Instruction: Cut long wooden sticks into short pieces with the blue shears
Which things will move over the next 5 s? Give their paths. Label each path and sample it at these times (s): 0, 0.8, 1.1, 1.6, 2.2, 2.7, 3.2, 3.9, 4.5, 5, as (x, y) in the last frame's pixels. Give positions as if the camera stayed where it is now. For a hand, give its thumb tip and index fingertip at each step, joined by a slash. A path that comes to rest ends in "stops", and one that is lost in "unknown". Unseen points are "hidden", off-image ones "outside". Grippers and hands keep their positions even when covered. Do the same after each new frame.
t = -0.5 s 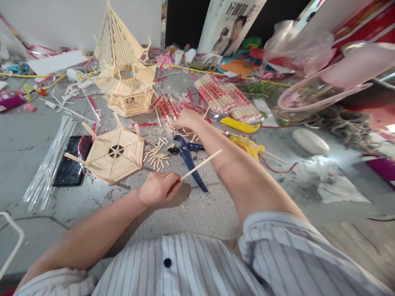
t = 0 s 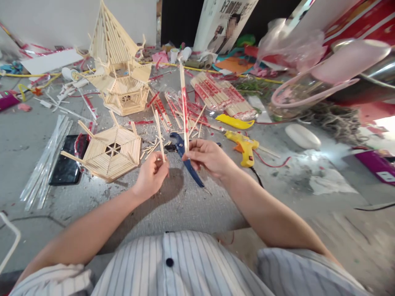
long wooden stick: (160, 136) (187, 169) (188, 169) (195, 154) (180, 142) (180, 144) (159, 130) (158, 125) (164, 130) (187, 146)
pair of wooden chopsticks: (184, 107) (191, 170) (195, 167) (204, 152) (202, 147) (198, 148) (250, 129) (227, 149) (251, 139) (189, 165)
red and clear chopstick wrapper: (184, 107) (194, 171) (198, 168) (203, 155) (193, 157) (188, 159) (182, 147) (172, 160) (178, 163) (191, 168)
left hand: (169, 164)/(166, 162) (188, 184)/(173, 190) (188, 186)/(173, 194) (180, 165)/(175, 177) (172, 162)/(167, 172) (173, 161)/(167, 172) (155, 148)/(154, 156) (150, 146)/(153, 150) (154, 148)/(156, 151) (180, 161)/(181, 169)
right hand: (183, 155)/(188, 152) (215, 139)/(211, 143) (209, 141)/(203, 147) (223, 135)/(212, 139) (192, 152)/(187, 155) (215, 137)/(210, 141) (287, 116)/(280, 123) (256, 119)/(249, 131) (287, 115)/(277, 130) (200, 136)/(197, 141)

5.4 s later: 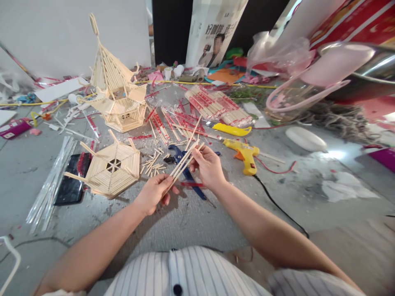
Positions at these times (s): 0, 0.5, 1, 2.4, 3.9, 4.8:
long wooden stick: (184, 160) (184, 161) (186, 161) (187, 163) (181, 159) (212, 193)
pair of wooden chopsticks: (184, 169) (184, 169) (182, 173) (184, 174) hidden (167, 119)
left hand: (176, 176)/(173, 184) (175, 177)/(174, 184) (174, 181)/(173, 187) (174, 187)/(178, 182) (162, 177)/(169, 180) (183, 202)/(179, 205)
right hand: (193, 148)/(193, 151) (186, 157)/(184, 160) (189, 157)/(186, 159) (188, 161)/(185, 161) unknown

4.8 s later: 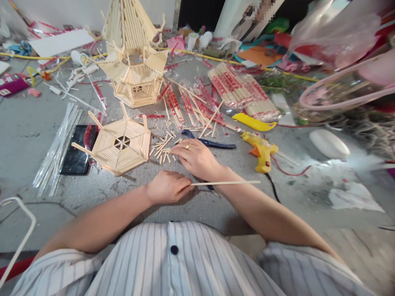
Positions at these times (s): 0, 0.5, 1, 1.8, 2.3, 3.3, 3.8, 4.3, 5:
long wooden stick: (225, 183) (226, 184) (233, 196) (223, 172) (225, 181) (224, 176) (225, 175) (224, 177) (227, 194)
short wooden stick piece: (214, 129) (214, 129) (214, 129) (214, 129) (213, 126) (214, 146) (211, 142) hidden hidden
right hand: (178, 154)/(169, 153) (165, 142)/(165, 143) (194, 116)/(187, 112) (217, 134)/(212, 133) (207, 126)/(215, 123) (224, 130)/(220, 125) (212, 141)/(211, 140) (217, 149)/(215, 148) (193, 159)/(202, 160)

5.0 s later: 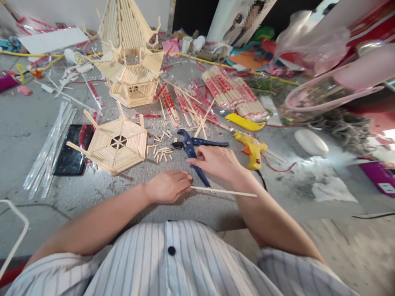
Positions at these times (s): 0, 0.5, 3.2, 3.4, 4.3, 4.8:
blue shears: (190, 148) (203, 139) (242, 150) (243, 151) (251, 153) (239, 145)
long wooden stick: (222, 191) (223, 188) (247, 252) (253, 260) (256, 263) (272, 268)
left hand: (191, 191)/(188, 190) (190, 188)/(188, 186) (200, 216)/(199, 208) (201, 216)/(201, 211) (203, 220)/(203, 213) (200, 218)/(200, 209)
right hand: (189, 158)/(198, 159) (204, 152)/(210, 154) (186, 185)/(180, 178) (181, 207)/(177, 203) (182, 198)/(175, 191) (171, 160)/(165, 155)

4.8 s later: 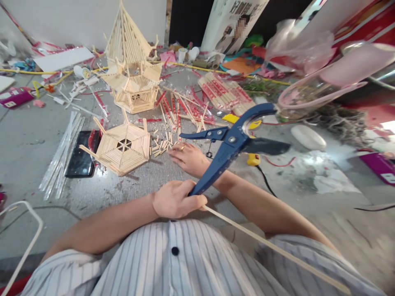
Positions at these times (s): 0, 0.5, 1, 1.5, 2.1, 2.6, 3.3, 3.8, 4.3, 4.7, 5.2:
blue shears: (235, 138) (212, 131) (210, 140) (217, 141) (215, 136) (222, 134) (198, 132) (182, 145) (182, 148) (184, 150) (189, 167)
long wooden stick: (272, 246) (278, 193) (271, 185) (224, 153) (173, 139) (173, 137) (168, 124) (183, 129) (187, 130) (188, 129) (187, 145)
left hand: (204, 207)/(203, 200) (205, 194)/(205, 194) (212, 192)/(207, 192) (194, 179)/(191, 176) (167, 157)/(171, 161) (166, 155)/(172, 158) (162, 148)/(169, 153) (168, 150)/(172, 158) (170, 153)/(174, 160) (172, 152)/(176, 160) (171, 152)/(172, 162)
right hand: (174, 159)/(168, 155) (205, 149)/(184, 141) (206, 169)/(185, 160) (200, 156)/(194, 154) (194, 159)/(189, 151) (198, 152)/(199, 148) (196, 152)/(203, 129) (190, 160)/(189, 138) (191, 164)/(186, 145) (194, 165)/(187, 149) (192, 179)/(197, 179)

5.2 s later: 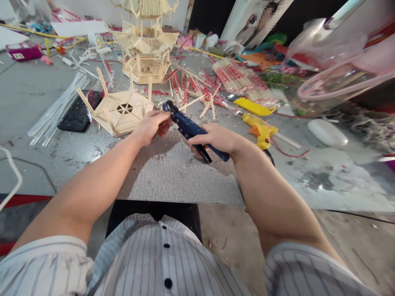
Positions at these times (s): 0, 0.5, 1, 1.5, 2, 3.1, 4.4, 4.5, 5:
blue shears: (188, 127) (188, 126) (185, 127) (185, 127) (186, 127) (185, 117) (187, 117) stops
long wooden stick: (189, 104) (190, 106) (186, 111) (186, 110) (190, 109) (198, 83) (205, 81) (207, 83) (211, 83)
left hand: (171, 112)/(170, 123) (167, 107)/(169, 119) (169, 115)/(169, 123) (170, 117)/(168, 124) (168, 113)/(169, 124) (169, 106)/(169, 118) (174, 114)/(174, 118) (173, 114)/(175, 119) (179, 114)/(174, 126)
right hand: (189, 142)/(194, 143) (187, 139)/(189, 140) (186, 140)/(187, 140) (187, 141)/(187, 140) (189, 140)/(187, 140) (190, 138)/(190, 128) (193, 131)/(192, 118) (193, 131)/(191, 115) (195, 133)/(189, 111)

